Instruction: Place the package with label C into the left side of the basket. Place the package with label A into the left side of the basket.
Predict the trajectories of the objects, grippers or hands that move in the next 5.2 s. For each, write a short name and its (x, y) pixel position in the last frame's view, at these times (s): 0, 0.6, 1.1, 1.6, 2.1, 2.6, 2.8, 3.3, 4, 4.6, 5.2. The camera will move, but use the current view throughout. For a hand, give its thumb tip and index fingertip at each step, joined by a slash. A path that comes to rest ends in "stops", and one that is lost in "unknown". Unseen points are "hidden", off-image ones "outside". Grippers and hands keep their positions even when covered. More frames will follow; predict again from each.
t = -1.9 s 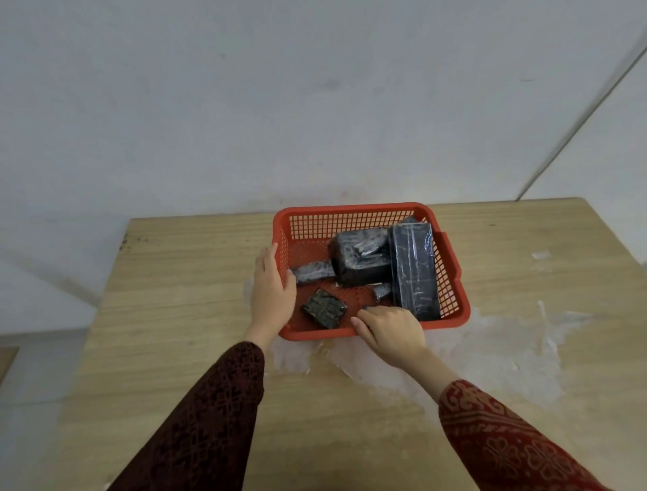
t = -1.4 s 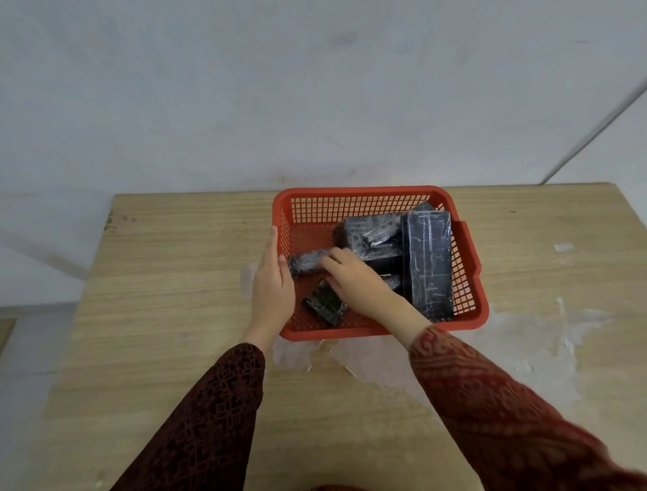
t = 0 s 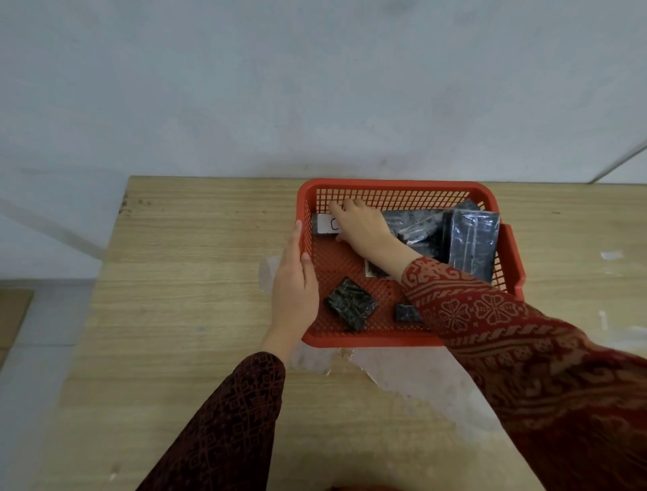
square dark package labeled C: (351, 303) (343, 301) (334, 250) (337, 251) (331, 259) (336, 258) stops
long flat black package labeled A: (472, 251) (472, 251) (472, 251) (472, 251) (472, 251) (472, 251) (472, 251) (472, 251) (472, 251) (476, 267) (574, 303)
thin black package labeled B: (429, 227) (429, 227) (429, 227) (429, 227) (429, 227) (429, 227) (439, 227) (480, 227) (538, 348) (549, 370) (549, 370)
left hand: (307, 253)/(300, 220) (307, 252)/(299, 220) (306, 252)/(298, 220) (305, 252)/(298, 220) (306, 253)/(298, 222) (307, 252)/(299, 221) (306, 253)/(299, 223) (366, 305)/(369, 283) (393, 332)/(383, 335) stops
right hand: (342, 238)/(340, 209) (331, 309)/(347, 271) (335, 247)/(328, 228) (333, 255)/(355, 242) (325, 250)/(355, 253) (370, 260)/(372, 241) (419, 251)/(411, 219) (478, 236)/(485, 199) (538, 334)/(553, 309) (445, 292)/(472, 243) (547, 329)/(554, 292)

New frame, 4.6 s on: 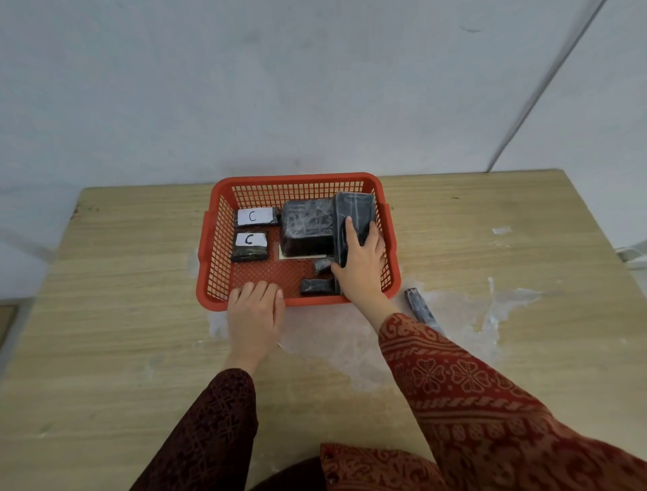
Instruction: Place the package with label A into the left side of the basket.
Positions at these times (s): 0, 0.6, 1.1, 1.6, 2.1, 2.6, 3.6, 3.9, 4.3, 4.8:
small narrow package labeled A: (323, 265) (323, 265) (323, 265) (333, 260) (262, 274) (249, 260) stops
small short package labeled A: (317, 286) (317, 286) (317, 286) (317, 286) (317, 286) (317, 286) (283, 277) (262, 272) (247, 275) (248, 276)
long flat black package labeled A: (356, 238) (451, 266) (446, 273) stops
left hand: (275, 289)/(274, 298) (275, 289)/(274, 298) (273, 289)/(273, 297) (271, 289)/(280, 296) (214, 250)/(201, 222) stops
right hand: (331, 261)/(350, 218) (429, 291)/(434, 259) (337, 252)/(328, 238) (342, 272)/(334, 255) (267, 277)/(264, 263) (258, 263)/(257, 252) (281, 274)/(286, 277) (259, 265)/(270, 269) (246, 273)/(262, 277) (257, 271)/(266, 273)

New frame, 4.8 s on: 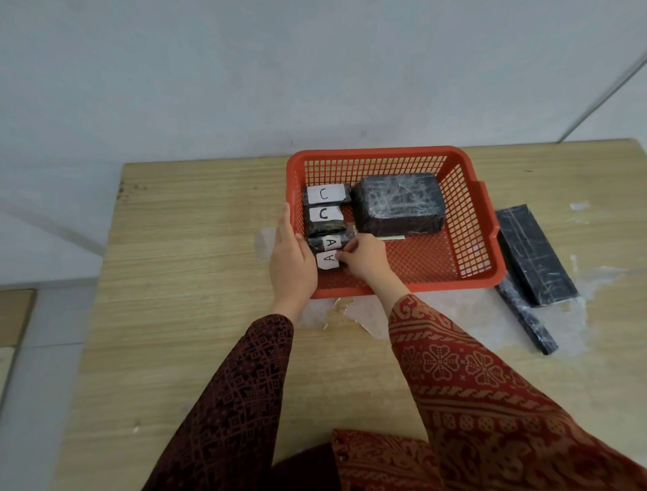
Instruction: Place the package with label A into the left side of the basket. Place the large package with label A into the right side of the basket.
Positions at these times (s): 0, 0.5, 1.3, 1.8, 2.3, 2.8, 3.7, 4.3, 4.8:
large black package labeled A: (398, 203) (398, 203) (415, 196) (461, 206) (495, 174) (477, 177) (456, 182) (418, 191) (422, 191)
left hand: (297, 234)/(283, 204) (302, 234)/(296, 210) (388, 200)/(368, 180) (405, 182)/(420, 201) (460, 173)/(429, 165) (443, 131)/(446, 137) (415, 172)/(410, 172) (387, 197)/(371, 189) (386, 198)/(381, 196)
right hand: (336, 254)/(344, 255) (392, 227)/(390, 224) (441, 233)/(459, 190) (496, 218)/(508, 175) (547, 162)/(527, 160) (513, 206)/(498, 177) (485, 177)/(502, 161) (439, 206)/(453, 176) (435, 218)/(431, 204)

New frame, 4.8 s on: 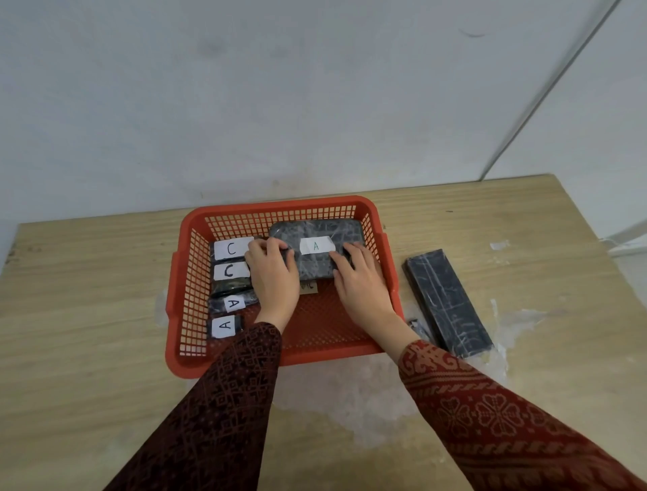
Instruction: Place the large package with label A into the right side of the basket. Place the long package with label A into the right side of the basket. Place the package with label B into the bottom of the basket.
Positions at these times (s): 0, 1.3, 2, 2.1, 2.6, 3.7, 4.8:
long flat black package labeled A: (448, 304) (454, 305) (480, 281) (449, 274) (332, 287) (314, 303) (316, 314)
thin black package labeled B: (419, 330) (419, 330) (419, 330) (419, 330) (419, 330) (419, 330) (433, 356)
left hand: (289, 253)/(285, 251) (428, 276)/(455, 255) (445, 272)/(431, 257) (424, 271)/(400, 256) (293, 289)/(271, 265) (304, 325)/(271, 286) (421, 333)/(438, 310)
right hand: (342, 272)/(339, 255) (439, 338)/(474, 313) (541, 282)/(516, 275) (508, 270)/(499, 259) (379, 268)/(388, 264) (331, 314)/(346, 292) (445, 393)/(451, 366)

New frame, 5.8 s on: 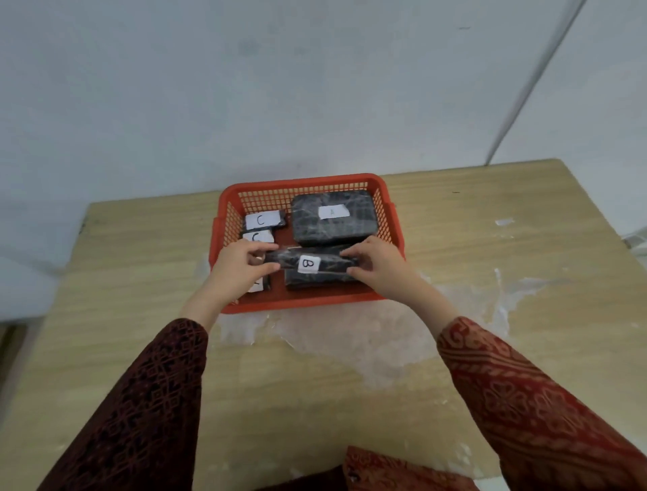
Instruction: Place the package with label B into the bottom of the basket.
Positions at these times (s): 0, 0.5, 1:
thin black package labeled B: (310, 263) (293, 295) (291, 296)
left hand: (279, 269)/(276, 253) (265, 299)/(264, 293) (271, 277)/(257, 301)
right hand: (344, 273)/(340, 257) (325, 287)/(328, 292) (306, 284)/(339, 315)

